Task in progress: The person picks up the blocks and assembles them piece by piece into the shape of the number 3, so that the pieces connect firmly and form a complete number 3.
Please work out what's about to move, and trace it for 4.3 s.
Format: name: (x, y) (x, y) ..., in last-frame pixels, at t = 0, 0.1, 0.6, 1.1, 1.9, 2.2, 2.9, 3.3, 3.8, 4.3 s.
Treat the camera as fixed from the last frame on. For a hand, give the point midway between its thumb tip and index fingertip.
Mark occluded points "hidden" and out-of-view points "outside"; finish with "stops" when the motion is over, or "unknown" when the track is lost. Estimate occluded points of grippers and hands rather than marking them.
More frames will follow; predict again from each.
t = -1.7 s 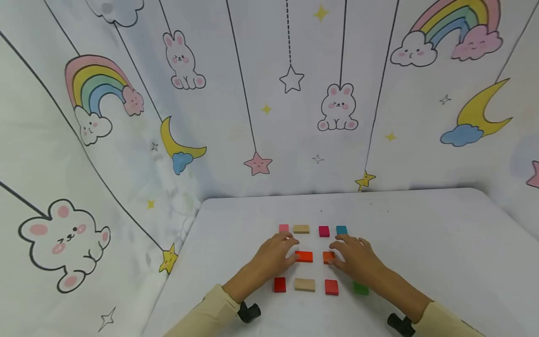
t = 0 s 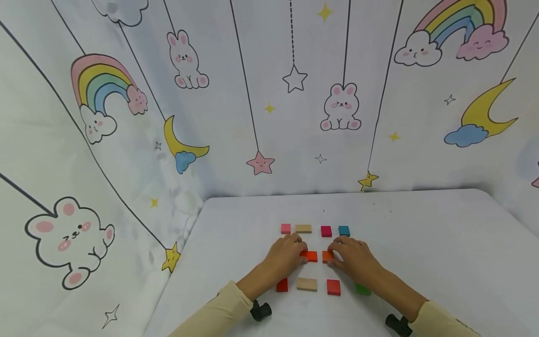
blue square block: (344, 230) (344, 230) (344, 230) (344, 230) (344, 230) (344, 231) (344, 232) (344, 233) (345, 236) (341, 241)
right hand: (330, 262) (330, 261) (327, 262) (327, 261) (326, 262) (335, 245) (350, 234) (351, 235) (352, 239) (347, 244)

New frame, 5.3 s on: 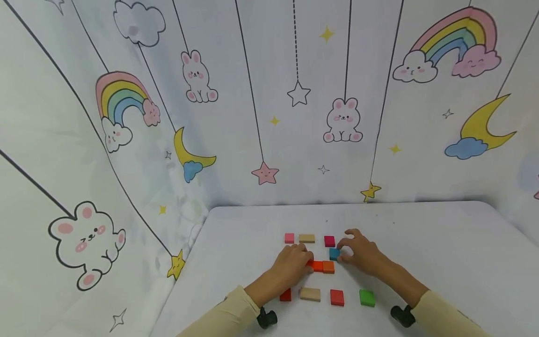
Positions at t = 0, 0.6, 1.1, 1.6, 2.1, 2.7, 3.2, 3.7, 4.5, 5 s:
right hand: (340, 257) (338, 259) (337, 260) (338, 260) (337, 261) (337, 260) (336, 250) (336, 241) stops

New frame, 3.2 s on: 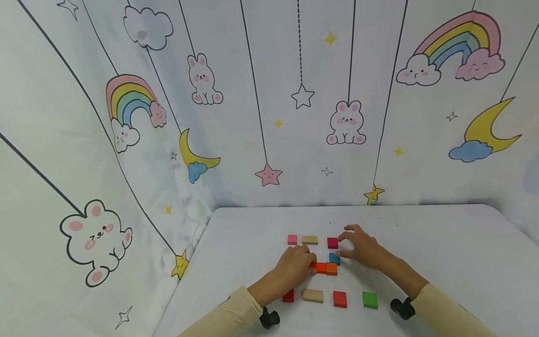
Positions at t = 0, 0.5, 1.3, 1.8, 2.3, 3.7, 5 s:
right hand: (339, 251) (339, 242) (338, 244) (338, 244) (340, 245) (339, 249) (321, 240)

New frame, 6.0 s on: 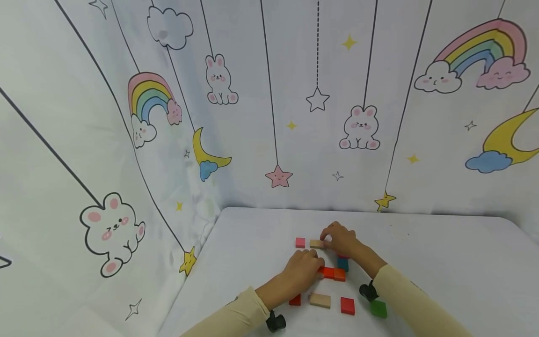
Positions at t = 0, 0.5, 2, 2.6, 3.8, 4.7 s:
right hand: (323, 245) (324, 246) (333, 249) (333, 250) (314, 245) (303, 244)

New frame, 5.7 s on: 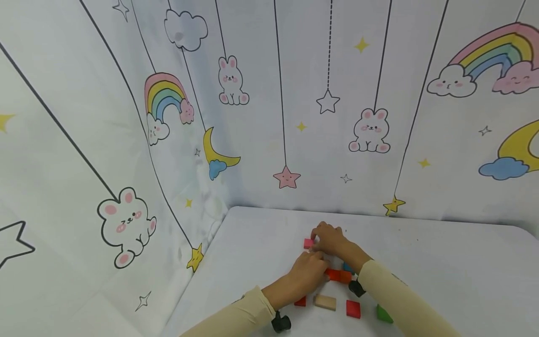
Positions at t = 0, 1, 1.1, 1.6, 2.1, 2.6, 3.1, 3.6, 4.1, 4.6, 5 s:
light pink square block: (309, 243) (319, 245) stops
right hand: (313, 247) (323, 250) (324, 251) (324, 251) (324, 251) (326, 251) (350, 259) (377, 288) (386, 311) (390, 317) (392, 321)

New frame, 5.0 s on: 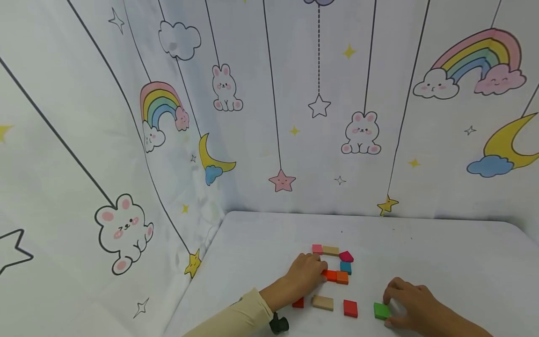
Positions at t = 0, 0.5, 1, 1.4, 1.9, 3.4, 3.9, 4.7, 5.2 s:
green square block: (382, 312) (381, 310) (377, 305) (372, 301) (367, 298) (351, 292) stops
right hand: (388, 318) (387, 316) (383, 311) (378, 309) (373, 305) (356, 299) (354, 298) stops

